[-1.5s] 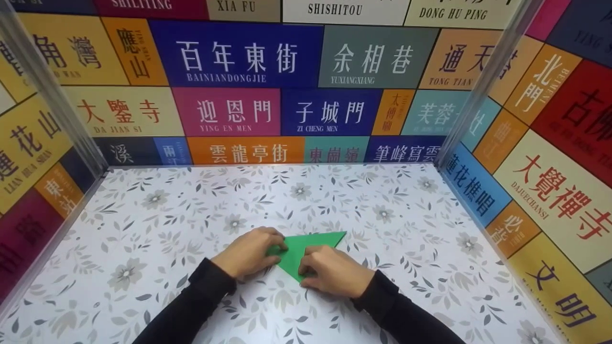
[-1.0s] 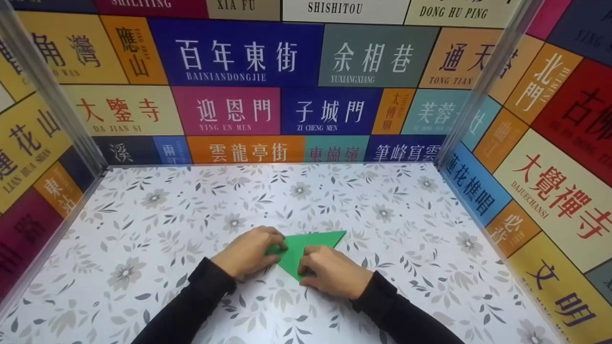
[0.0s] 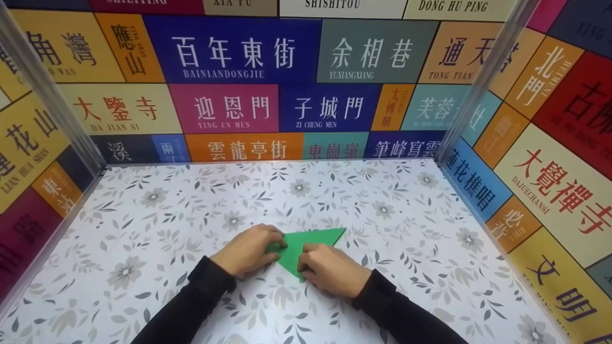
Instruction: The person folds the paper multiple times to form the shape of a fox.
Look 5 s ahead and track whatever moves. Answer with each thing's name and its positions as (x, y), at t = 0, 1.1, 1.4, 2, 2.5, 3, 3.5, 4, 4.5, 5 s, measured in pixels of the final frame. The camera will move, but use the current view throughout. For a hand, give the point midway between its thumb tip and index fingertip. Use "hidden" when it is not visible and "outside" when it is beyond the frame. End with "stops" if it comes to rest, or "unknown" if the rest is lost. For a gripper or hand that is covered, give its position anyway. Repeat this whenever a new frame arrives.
right hand: (307, 270) (309, 270) (309, 269) (307, 262) (306, 261) (306, 252) (308, 245) (304, 237) (303, 230) (304, 229)

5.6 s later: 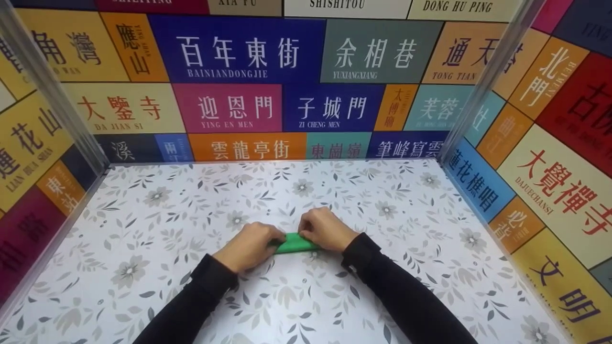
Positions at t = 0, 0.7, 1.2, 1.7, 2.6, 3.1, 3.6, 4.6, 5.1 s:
left hand: (287, 240) (288, 240) (288, 241) (288, 241) (289, 240) (298, 238) (303, 243) stops

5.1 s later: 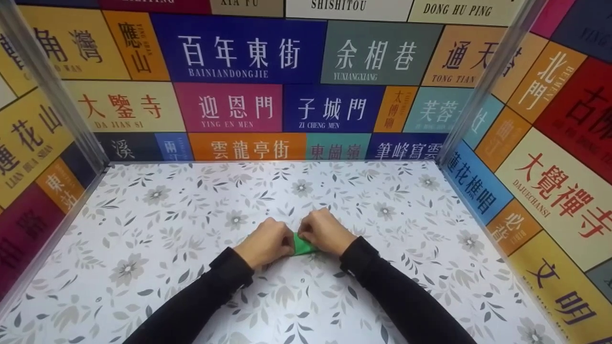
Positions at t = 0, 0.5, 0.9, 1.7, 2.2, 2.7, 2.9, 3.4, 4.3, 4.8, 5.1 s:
left hand: (299, 245) (298, 246) (294, 247) (285, 249) (279, 249) (280, 249) (284, 247) (293, 244) (296, 248) stops

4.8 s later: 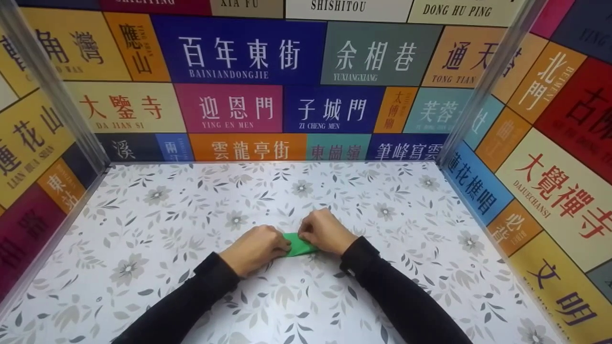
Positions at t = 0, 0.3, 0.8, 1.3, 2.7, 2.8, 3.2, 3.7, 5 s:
right hand: (306, 231) (306, 230) (305, 228) (307, 231) (302, 245) (302, 246) (302, 246) (305, 247) (316, 247)

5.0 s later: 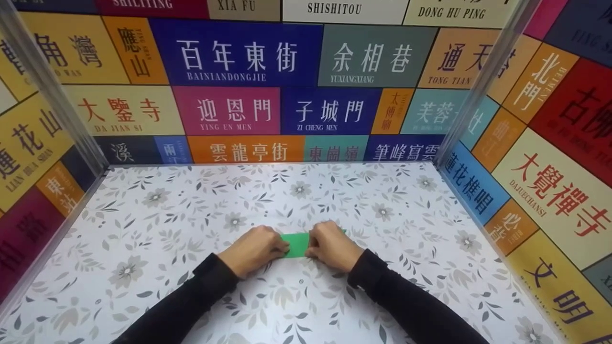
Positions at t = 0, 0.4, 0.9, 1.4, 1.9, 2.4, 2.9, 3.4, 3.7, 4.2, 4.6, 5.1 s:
right hand: (314, 248) (319, 248) (326, 247) (330, 246) (332, 246) (333, 246) (333, 247) (333, 245) (333, 239) (332, 231) (336, 230) (339, 230)

